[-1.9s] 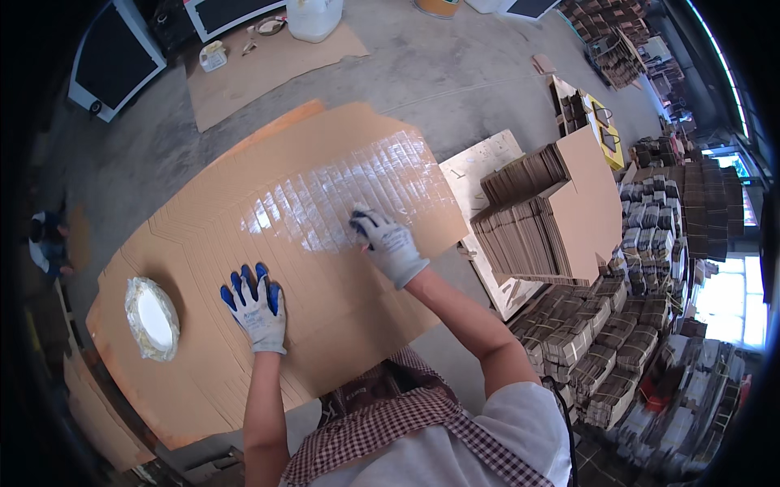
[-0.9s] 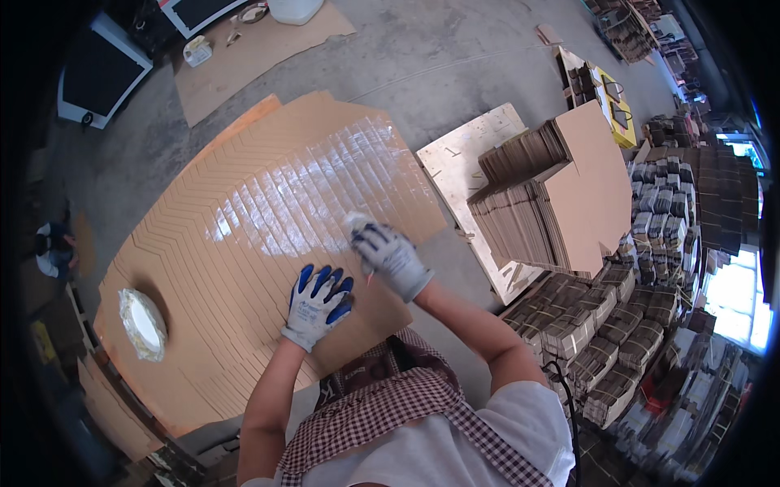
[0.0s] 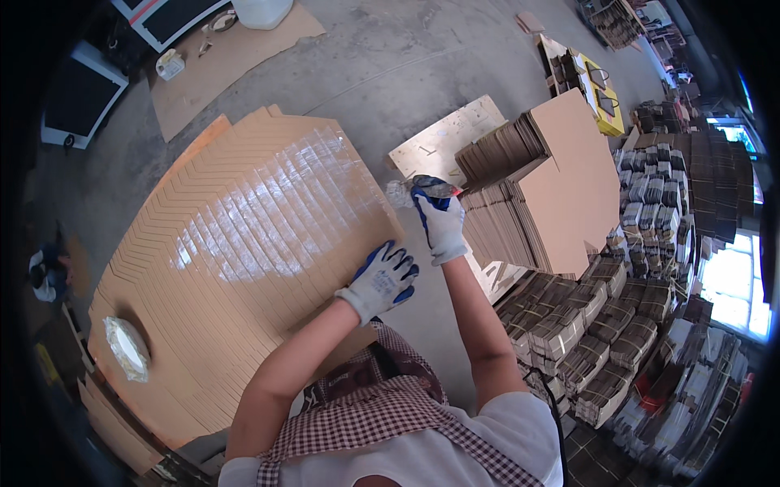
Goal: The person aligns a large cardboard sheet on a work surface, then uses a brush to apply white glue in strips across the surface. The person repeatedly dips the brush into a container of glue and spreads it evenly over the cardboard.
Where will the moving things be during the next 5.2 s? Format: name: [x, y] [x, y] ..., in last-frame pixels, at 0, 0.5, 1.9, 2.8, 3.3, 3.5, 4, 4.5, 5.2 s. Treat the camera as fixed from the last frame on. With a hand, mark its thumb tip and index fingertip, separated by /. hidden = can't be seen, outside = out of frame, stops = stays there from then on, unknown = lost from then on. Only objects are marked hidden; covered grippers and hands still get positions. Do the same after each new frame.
glue brush with red-tipped handle: [422, 191] [412, 193] [363, 120] [302, 129] [302, 122] [278, 141] [342, 128] [359, 246] [412, 209]
left hand: [409, 290]/[411, 271] [422, 245]/[426, 226] [424, 244]/[419, 242] [438, 237]/[444, 225] [436, 239]/[439, 227] [436, 240]/[438, 230] [432, 241]/[429, 237] [350, 333]/[345, 312] [302, 320]/[299, 303]
right hand: [413, 197]/[420, 187] [403, 198]/[407, 180] [355, 127]/[366, 114] [289, 141]/[308, 122] [287, 135]/[307, 118] [271, 151]/[284, 134] [333, 134]/[350, 115] [345, 253]/[352, 234] [399, 215]/[410, 200]

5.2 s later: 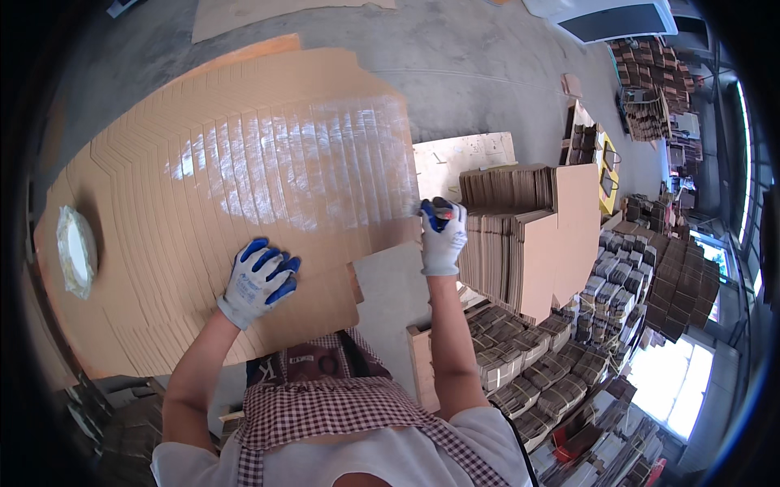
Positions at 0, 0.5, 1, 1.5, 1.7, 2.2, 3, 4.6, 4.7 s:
glue brush with red-tipped handle: [436, 211] [464, 213] [441, 208] [441, 205] [411, 214] [335, 241] [313, 225] [232, 212] [251, 182]
left hand: [290, 282]/[295, 263] [431, 260]/[435, 245] [434, 242]/[445, 231] [435, 256]/[440, 244] [377, 304]/[383, 288] [194, 260]/[194, 243] stops
right hand: [422, 211]/[438, 201] [453, 215]/[467, 206] [434, 209]/[448, 198] [433, 209]/[447, 195] [408, 223]/[417, 207] [326, 246]/[338, 232] [310, 235]/[315, 207] [239, 235]/[222, 214] [254, 208]/[239, 182]

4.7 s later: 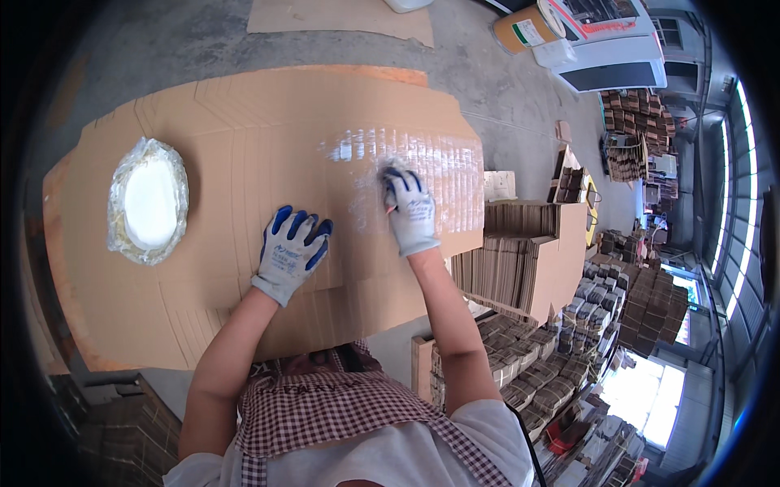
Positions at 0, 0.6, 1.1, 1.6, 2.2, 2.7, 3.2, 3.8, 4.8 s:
glue brush with red-tipped handle: [390, 183] [378, 169] [361, 172] [353, 145] [381, 129] [351, 144] [389, 155] [425, 146] [425, 166]
right hand: [385, 204]/[381, 180] [380, 185]/[377, 165] [360, 183]/[356, 162] [347, 154]/[359, 137] [368, 133]/[385, 124] [354, 149]/[370, 130] [373, 162]/[390, 144] [415, 149]/[431, 142] [422, 167]/[435, 154]

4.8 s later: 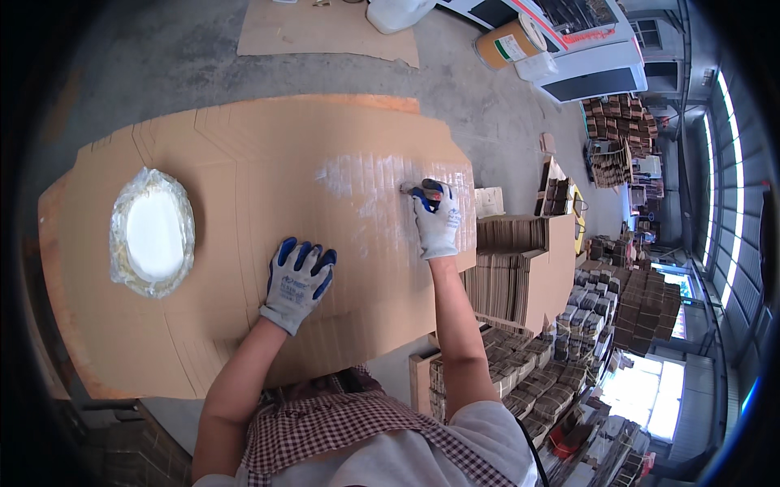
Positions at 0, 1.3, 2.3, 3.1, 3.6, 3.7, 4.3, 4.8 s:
glue brush with red-tipped handle: [422, 192] [370, 235] [444, 260] [390, 278] [407, 273] [410, 274] [401, 251] [398, 244]
right hand: [419, 194]/[431, 181] [367, 243]/[375, 221] [442, 255]/[444, 253] [387, 281]/[395, 271] [392, 274]/[412, 266] [389, 276]/[408, 266] [387, 255]/[403, 246] [378, 247]/[398, 235]

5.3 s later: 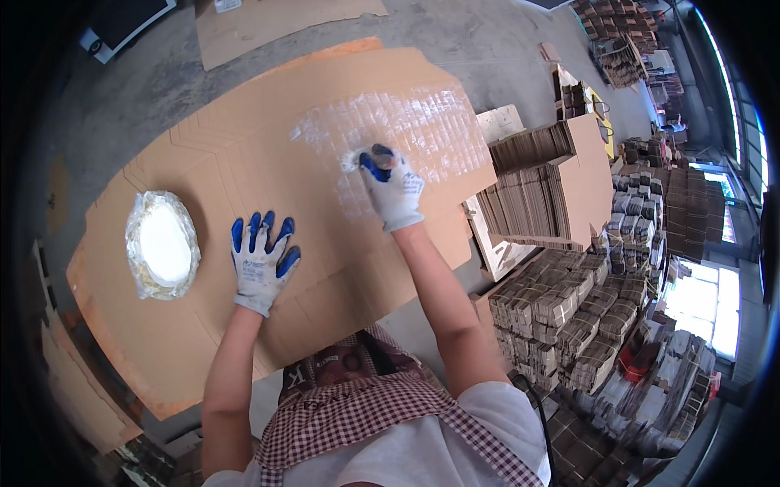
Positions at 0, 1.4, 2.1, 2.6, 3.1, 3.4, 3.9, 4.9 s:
glue brush with red-tipped handle: [370, 159] [434, 192] [370, 197] [260, 189] [169, 219] [192, 205] [258, 164] [249, 170]
left hand: [292, 253]/[290, 223] [290, 254]/[288, 222] [296, 250]/[290, 222] [310, 247]/[298, 216] [291, 245]/[287, 213] [271, 246]/[253, 220] [257, 247]/[251, 228] [256, 251]/[246, 229]
right hand: [363, 167]/[380, 150] [426, 198]/[441, 186] [356, 215]/[367, 196] [254, 209]/[254, 179] [162, 227]/[168, 205] [187, 186]/[193, 200] [278, 147]/[260, 156] [242, 180]/[254, 163]

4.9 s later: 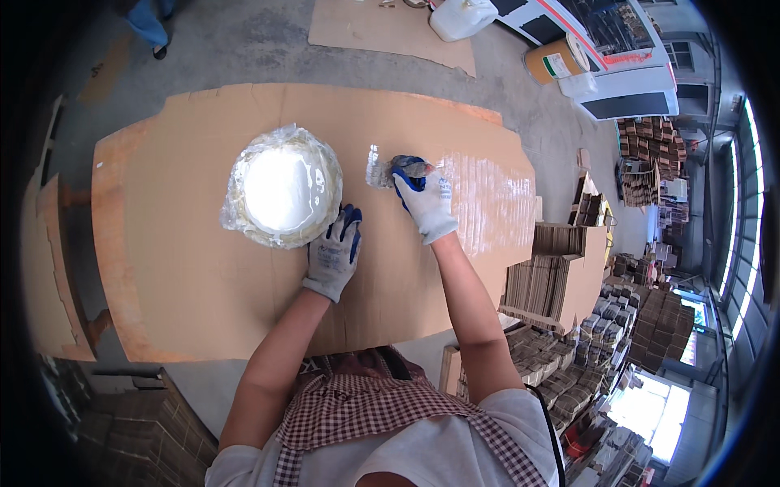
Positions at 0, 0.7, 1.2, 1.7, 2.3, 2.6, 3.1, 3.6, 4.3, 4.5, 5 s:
glue brush with red-tipped handle: [400, 172] [393, 214] [386, 255] [455, 243] [348, 204] [332, 185] [389, 179] [398, 144] [395, 185] [391, 206] [386, 246]
right hand: [394, 176]/[404, 167] [386, 225]/[391, 210] [378, 264]/[384, 244] [439, 248]/[454, 235] [333, 219]/[342, 188] [316, 200]/[329, 175] [397, 169]/[388, 165] [396, 145]/[410, 136] [380, 192]/[391, 180] [381, 211]/[391, 197] [377, 256]/[387, 236]

